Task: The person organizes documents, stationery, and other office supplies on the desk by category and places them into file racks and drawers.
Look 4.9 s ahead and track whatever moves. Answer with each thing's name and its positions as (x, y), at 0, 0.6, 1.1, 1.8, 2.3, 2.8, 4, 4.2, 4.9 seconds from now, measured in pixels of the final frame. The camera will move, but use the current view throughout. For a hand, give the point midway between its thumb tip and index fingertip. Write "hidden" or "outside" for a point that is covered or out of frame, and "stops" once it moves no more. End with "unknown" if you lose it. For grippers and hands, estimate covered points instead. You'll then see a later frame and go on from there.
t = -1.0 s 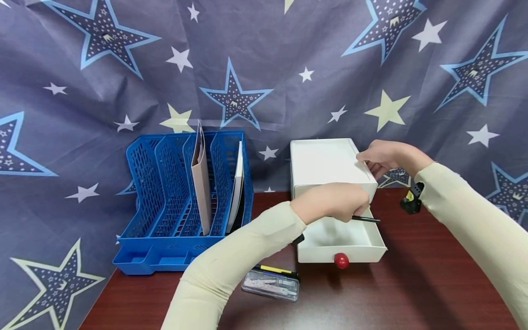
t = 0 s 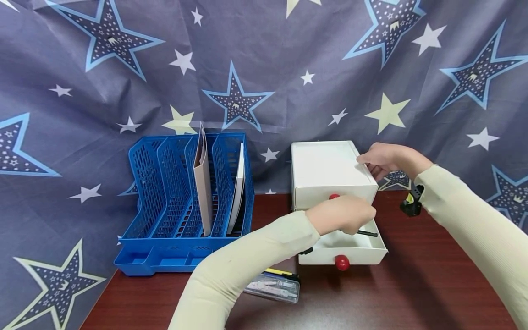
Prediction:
left hand: (349, 223) (345, 223) (348, 226) (340, 226) (340, 228) (326, 224) (271, 258) (270, 262) (267, 271)

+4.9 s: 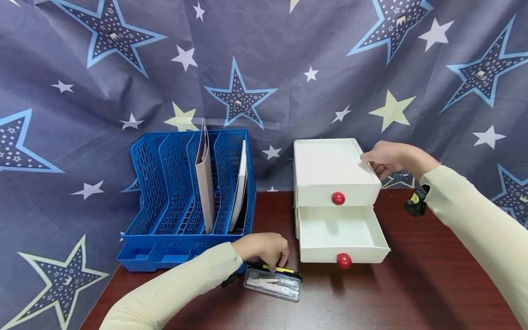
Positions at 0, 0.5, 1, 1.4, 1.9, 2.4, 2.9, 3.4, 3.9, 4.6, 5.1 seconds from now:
yellow and black pen: (276, 269) (277, 269) (277, 266) (277, 268) (274, 267) (269, 257) (268, 235) (286, 213) (308, 205) (333, 214) (338, 223)
left hand: (269, 268) (269, 267) (270, 265) (270, 266) (270, 265) (267, 257) (268, 235) (284, 213) (306, 205) (329, 212) (335, 221)

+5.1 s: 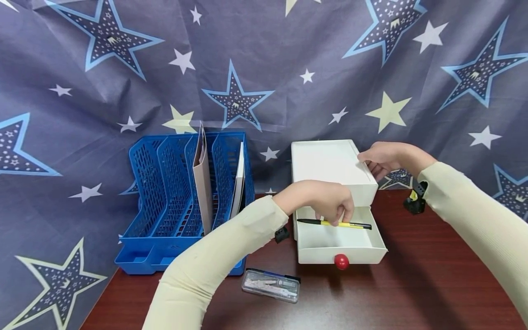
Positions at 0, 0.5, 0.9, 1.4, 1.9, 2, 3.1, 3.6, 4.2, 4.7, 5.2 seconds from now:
yellow and black pen: (334, 224) (340, 228) (341, 230) (344, 232) (343, 232) (342, 232) (339, 235) (335, 236) hidden hidden hidden
left hand: (332, 222) (338, 227) (337, 230) (339, 232) (339, 232) (339, 232) (335, 232) (332, 230) (331, 231) (334, 233) (327, 232)

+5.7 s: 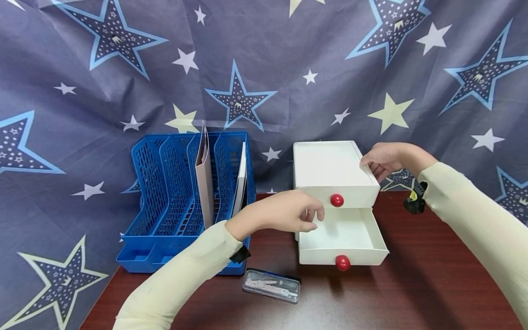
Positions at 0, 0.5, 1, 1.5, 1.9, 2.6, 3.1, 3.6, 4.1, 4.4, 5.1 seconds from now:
left hand: (311, 224) (293, 232) (281, 248) (275, 260) (270, 266) stops

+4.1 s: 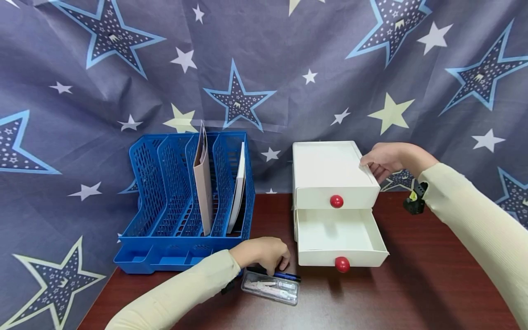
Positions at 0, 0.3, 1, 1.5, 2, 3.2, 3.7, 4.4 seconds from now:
blue and black pen: (275, 273) (275, 271) (275, 271) (275, 270) (275, 270) (274, 268) (272, 268) (273, 261)

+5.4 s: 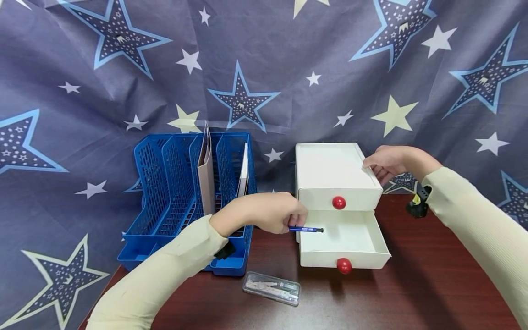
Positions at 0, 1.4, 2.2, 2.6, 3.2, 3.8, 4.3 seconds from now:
blue and black pen: (290, 228) (342, 213) (347, 225) (347, 232) (343, 236) (343, 240) (344, 240)
left hand: (286, 228) (337, 210) (342, 221) (342, 227) (338, 232) (338, 236) (339, 237)

